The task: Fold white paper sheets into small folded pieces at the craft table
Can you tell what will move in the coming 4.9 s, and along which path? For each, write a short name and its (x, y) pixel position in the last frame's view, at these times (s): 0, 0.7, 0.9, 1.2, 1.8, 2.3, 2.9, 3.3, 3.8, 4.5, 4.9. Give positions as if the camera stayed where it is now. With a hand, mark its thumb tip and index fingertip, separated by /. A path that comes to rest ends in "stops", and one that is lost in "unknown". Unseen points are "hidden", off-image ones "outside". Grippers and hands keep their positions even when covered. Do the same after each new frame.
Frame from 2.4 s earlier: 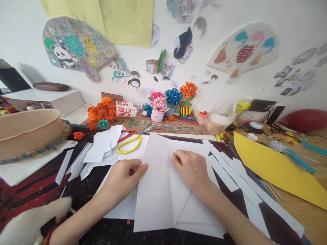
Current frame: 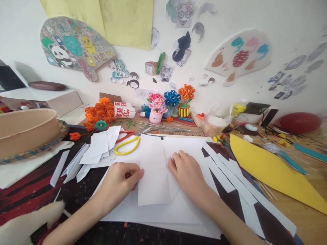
white rectangular paper strip: (153, 170) (152, 162) (152, 162) (153, 165) (152, 163) (150, 162) (151, 164) (149, 164) (146, 158) (144, 159) (144, 172)
white square paper with diagonal crease: (179, 160) (179, 158) (178, 157) (179, 157) (178, 152) (178, 151) (178, 151) (178, 151) (178, 151) (178, 168) (177, 183)
left hand: (144, 170)/(134, 188) (145, 167)/(132, 180) (146, 166)/(133, 180) (145, 172)/(131, 186) (147, 170)/(135, 186) (145, 171)/(132, 187) (145, 176)/(131, 190) (140, 181)/(126, 192) (135, 164)/(122, 184) (142, 173)/(143, 177) (143, 184)/(153, 176)
right hand: (173, 159)/(175, 167) (171, 165)/(175, 170) (170, 165)/(174, 172) (171, 164)/(174, 169) (170, 164)/(175, 171) (170, 166)/(172, 173) (172, 185)/(170, 174) (174, 184)/(169, 171) (179, 160)/(171, 154) (180, 155)/(180, 145) (182, 154)/(177, 152)

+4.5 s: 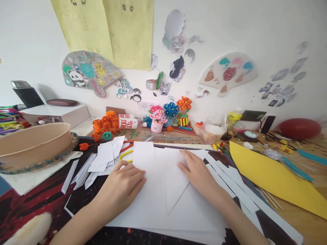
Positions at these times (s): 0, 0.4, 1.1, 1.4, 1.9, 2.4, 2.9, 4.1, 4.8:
white rectangular paper strip: (147, 165) (147, 179) (142, 181) (145, 183) (167, 182) outside (254, 232) hidden hidden
white square paper with diagonal crease: (178, 174) (176, 187) (179, 195) (179, 203) (179, 203) (174, 189) (165, 188) (159, 191) (164, 200)
left hand: (145, 179)/(145, 183) (146, 189)/(155, 182) (135, 174)/(136, 159) (137, 175)/(139, 156) (157, 166)/(158, 155) (167, 195)/(175, 180) (159, 192)/(164, 175) (156, 192)/(159, 164) (153, 167)/(148, 179)
right hand: (180, 163)/(180, 152) (182, 161)/(177, 159) (167, 176)/(160, 170) (165, 177)/(159, 172) (175, 166)/(168, 160) (242, 181)/(233, 165) (233, 184)/(227, 169) (194, 168)/(188, 158) (181, 152)/(191, 136)

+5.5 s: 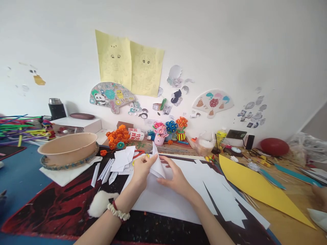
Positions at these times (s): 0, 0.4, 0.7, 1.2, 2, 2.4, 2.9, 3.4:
white square paper with diagonal crease: (157, 167) (155, 164) (156, 165) (156, 163) (161, 164) (172, 155) (171, 169) (170, 177)
left hand: (158, 155)/(147, 166) (158, 153)/(149, 164) (162, 156)/(151, 167) (163, 156)/(155, 168) (164, 158)/(158, 171) (152, 151)/(142, 162) (148, 163)/(140, 171) (160, 163)/(159, 160)
right hand: (157, 181)/(160, 157) (164, 168)/(160, 164) (161, 172)/(158, 163) (162, 174)/(158, 165) (164, 169)/(158, 161) (193, 152)/(191, 149) (195, 153)/(196, 152) (188, 154)/(187, 150)

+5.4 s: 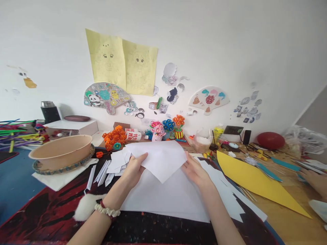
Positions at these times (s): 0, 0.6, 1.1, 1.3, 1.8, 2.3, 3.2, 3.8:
white square paper with diagonal crease: (161, 158) (167, 163) (178, 164) (178, 164) (179, 166) (167, 187) (165, 187) (165, 185)
left hand: (150, 153)/(148, 148) (158, 157)/(156, 155) (154, 172)/(174, 163) (153, 176)/(174, 164) (171, 194)/(177, 163) (165, 163)/(159, 157) (163, 160)/(162, 162) (167, 164)/(163, 164)
right hand: (186, 152)/(182, 151) (184, 154)/(183, 153) (186, 151)/(179, 151) (198, 147)/(180, 147) (184, 152)/(181, 151) (168, 161)/(165, 169) (171, 160)/(167, 160) (171, 159)/(176, 169)

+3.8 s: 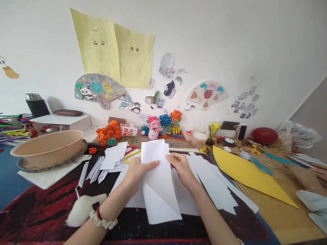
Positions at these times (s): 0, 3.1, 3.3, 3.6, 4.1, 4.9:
white square paper with diagonal crease: (159, 182) (165, 169) (162, 170) (162, 171) (164, 144) (159, 141)
left hand: (162, 161)/(158, 160) (166, 161)/(160, 163) (165, 165)/(161, 165) (168, 156)/(165, 160) (165, 126)/(162, 128) (162, 116)/(158, 120)
right hand: (166, 155)/(171, 166) (175, 154)/(171, 165) (174, 153)/(176, 168) (173, 143)/(174, 155) (171, 117)/(169, 125) (172, 117)/(175, 130)

